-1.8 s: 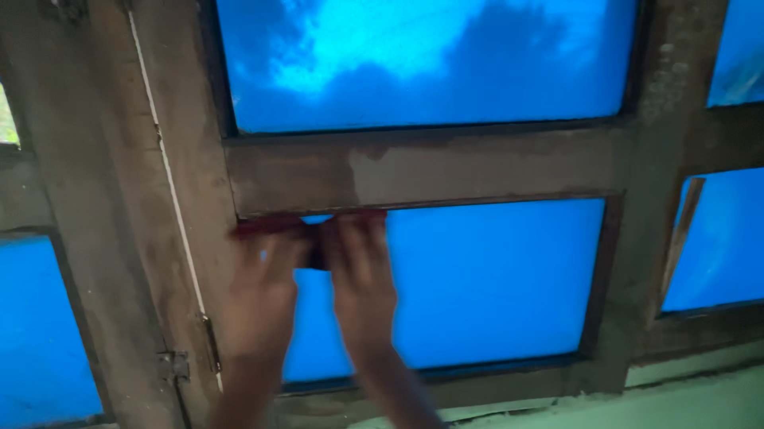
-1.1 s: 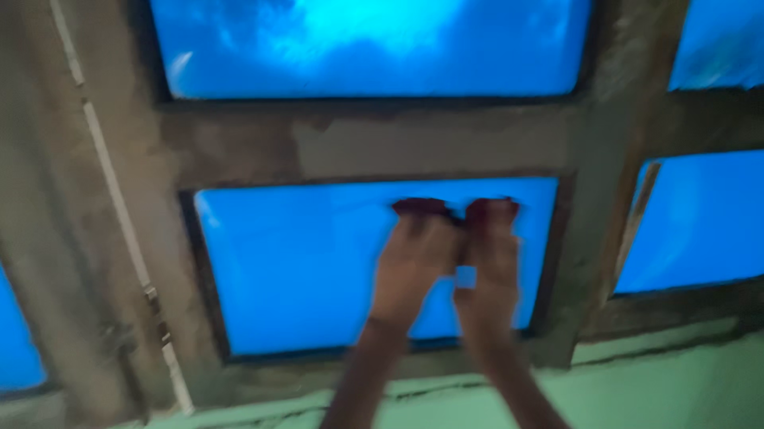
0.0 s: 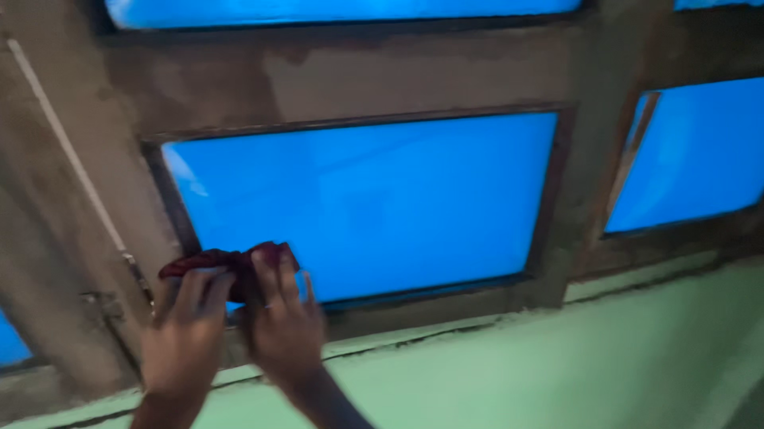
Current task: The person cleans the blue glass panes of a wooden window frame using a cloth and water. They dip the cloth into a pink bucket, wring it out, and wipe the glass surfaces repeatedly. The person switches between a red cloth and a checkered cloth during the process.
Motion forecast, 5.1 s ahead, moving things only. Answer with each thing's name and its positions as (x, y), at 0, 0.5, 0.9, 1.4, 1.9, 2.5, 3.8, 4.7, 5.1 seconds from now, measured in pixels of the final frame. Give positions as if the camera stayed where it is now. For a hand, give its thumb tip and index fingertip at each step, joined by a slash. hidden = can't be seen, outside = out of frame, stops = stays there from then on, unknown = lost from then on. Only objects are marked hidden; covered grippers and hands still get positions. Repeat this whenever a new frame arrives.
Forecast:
dark red cloth: (234, 272) (354, 298) (248, 305) (474, 273) (244, 298) (266, 293) (241, 210) (260, 239) (253, 213)
left hand: (230, 306)/(241, 276) (330, 322)/(339, 300) (235, 345)/(247, 314) (463, 301)/(462, 295) (222, 336)/(231, 308) (240, 323)/(255, 288) (228, 232)/(228, 218) (242, 269)/(240, 250) (234, 245)/(237, 223)
right hand: (265, 304)/(272, 262) (395, 314)/(377, 301) (280, 329)/(274, 321) (507, 300)/(491, 278) (264, 314)/(261, 308) (287, 308)/(279, 295) (267, 229)/(248, 204) (285, 265)/(270, 245) (284, 241)/(269, 220)

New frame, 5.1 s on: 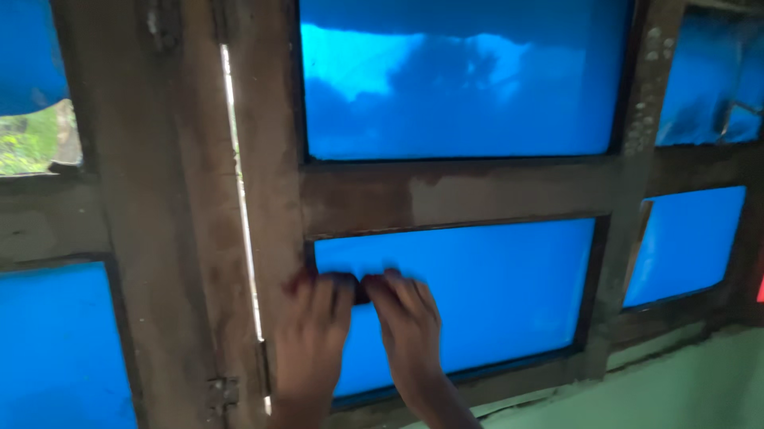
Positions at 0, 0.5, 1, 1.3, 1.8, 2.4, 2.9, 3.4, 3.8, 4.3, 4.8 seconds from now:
dark red cloth: (358, 288) (367, 312) (364, 383) (357, 264) (355, 250) (366, 370) (366, 303) (363, 252) (372, 261) (538, 250) (451, 268)
left hand: (341, 319)/(344, 298) (347, 330)/(353, 306) (352, 370)/(354, 346) (339, 294)/(343, 271) (355, 267)/(346, 245) (359, 388)/(357, 364) (351, 318)/(350, 304) (354, 266)/(352, 255) (363, 280)/(362, 269) (535, 268)/(536, 257) (436, 285)/(438, 272)
right hand: (384, 314)/(375, 295) (390, 329)/(379, 309) (389, 390)/(379, 374) (386, 280)/(376, 264) (364, 269)/(370, 242) (374, 380)/(379, 360) (381, 310)/(388, 296) (378, 265)/(386, 247) (388, 273)/(392, 254) (544, 262)/(551, 247) (460, 288)/(469, 252)

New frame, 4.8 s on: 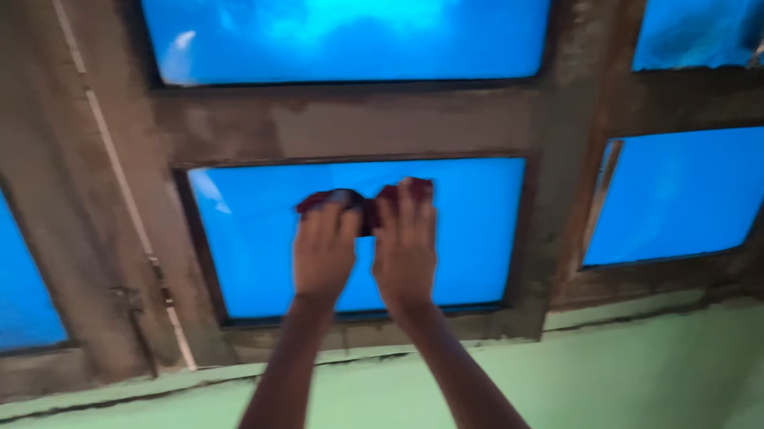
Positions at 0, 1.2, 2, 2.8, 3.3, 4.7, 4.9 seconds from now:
dark red cloth: (366, 210) (371, 210) (447, 287) (348, 218) (400, 199) (245, 62) (241, 65)
left hand: (349, 226)/(351, 212) (354, 231)/(355, 215) (432, 302)/(429, 302) (365, 240)/(351, 230) (387, 212)/(392, 202) (226, 80)/(229, 46) (205, 67)/(219, 32)
right hand: (377, 230)/(385, 193) (373, 233)/(390, 192) (465, 304)/(451, 294) (368, 234)/(365, 197) (404, 208)/(423, 170) (288, 82)/(257, 42) (265, 61)/(245, 36)

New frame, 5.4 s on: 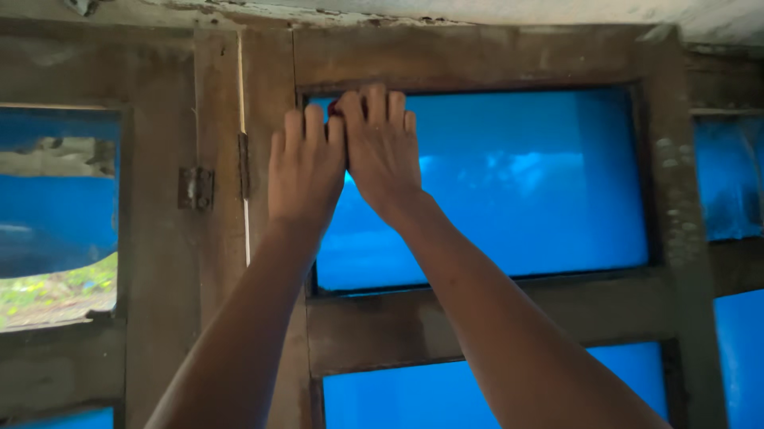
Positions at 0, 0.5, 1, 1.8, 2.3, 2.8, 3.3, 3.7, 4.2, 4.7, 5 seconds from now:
dark red cloth: (335, 110) (356, 100) (365, 270) (358, 122) (514, 119) (525, 125) (334, 167) (485, 136) (409, 128) (502, 117) (549, 123)
left hand: (330, 146)/(330, 132) (340, 121)/(340, 112) (338, 271)/(342, 262) (334, 138)/(339, 116) (493, 118)/(489, 116) (508, 149)/(512, 114) (311, 204)/(315, 162) (480, 167)/(474, 120) (394, 169)/(409, 118) (481, 146)/(493, 110) (526, 153)/(535, 116)
right hand: (349, 129)/(344, 109) (365, 126)/(367, 104) (377, 285)/(377, 255) (365, 132)/(366, 110) (525, 122)/(519, 106) (535, 146)/(547, 111) (329, 212)/(340, 153) (495, 178)/(503, 117) (419, 154)/(429, 115) (525, 134)/(518, 103) (564, 144)/(571, 110)

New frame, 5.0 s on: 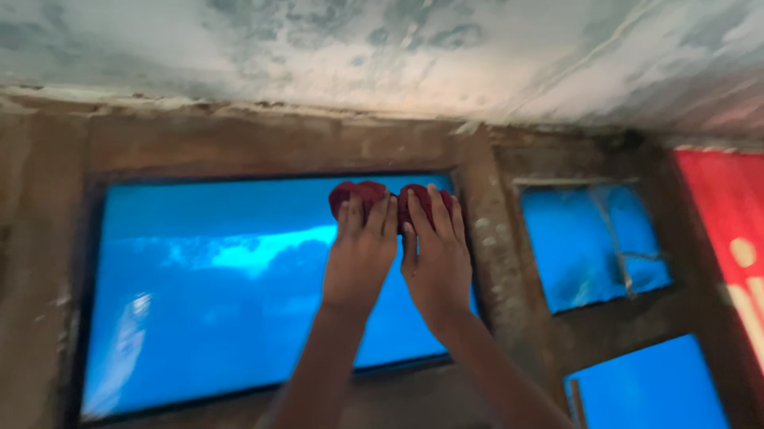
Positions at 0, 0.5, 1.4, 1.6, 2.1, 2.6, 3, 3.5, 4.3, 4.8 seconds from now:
dark red cloth: (395, 206) (162, 268) (154, 352) (283, 353) (275, 381) (300, 380) (424, 338) (154, 379) (426, 206) (395, 317)
left hand: (382, 234)/(385, 198) (149, 320)/(158, 262) (94, 410)/(142, 366) (241, 393)/(272, 361) (227, 411)/(255, 382) (263, 396)/(283, 378) (395, 354)/(398, 350) outside/(149, 392) (403, 213)/(409, 203) (369, 338)/(383, 310)
right hand: (408, 227)/(409, 195) (185, 297)/(177, 251) (192, 385)/(172, 345) (311, 362)/(298, 338) (311, 378)/(292, 368) (336, 378)/(320, 368) (451, 344)/(434, 336) (211, 395)/(187, 380) (451, 208)/(437, 204) (437, 316)/(425, 308)

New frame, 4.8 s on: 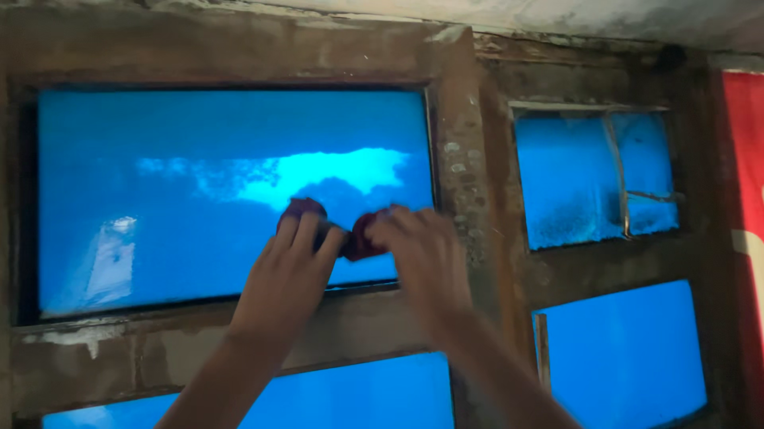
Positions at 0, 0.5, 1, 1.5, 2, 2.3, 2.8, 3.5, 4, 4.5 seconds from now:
dark red cloth: (347, 236) (363, 96) (368, 177) (344, 258) (209, 115) (101, 261) (74, 110) (130, 274) (407, 213) (370, 142)
left hand: (323, 256)/(337, 229) (353, 121)/(358, 100) (369, 223)/(361, 165) (333, 313)/(325, 248) (212, 177)/(190, 122) (90, 297)/(95, 246) (98, 155)/(106, 148) (107, 310)/(120, 292) (396, 225)/(399, 221) (352, 161)/(357, 150)
right hand: (389, 237)/(376, 229) (395, 115)/(390, 108) (371, 194)/(393, 156) (361, 282)/(370, 238) (215, 146)/(233, 107) (159, 285)/(134, 244) (107, 134)/(76, 108) (165, 290)/(141, 264) (421, 225)/(409, 201) (403, 151)/(388, 129)

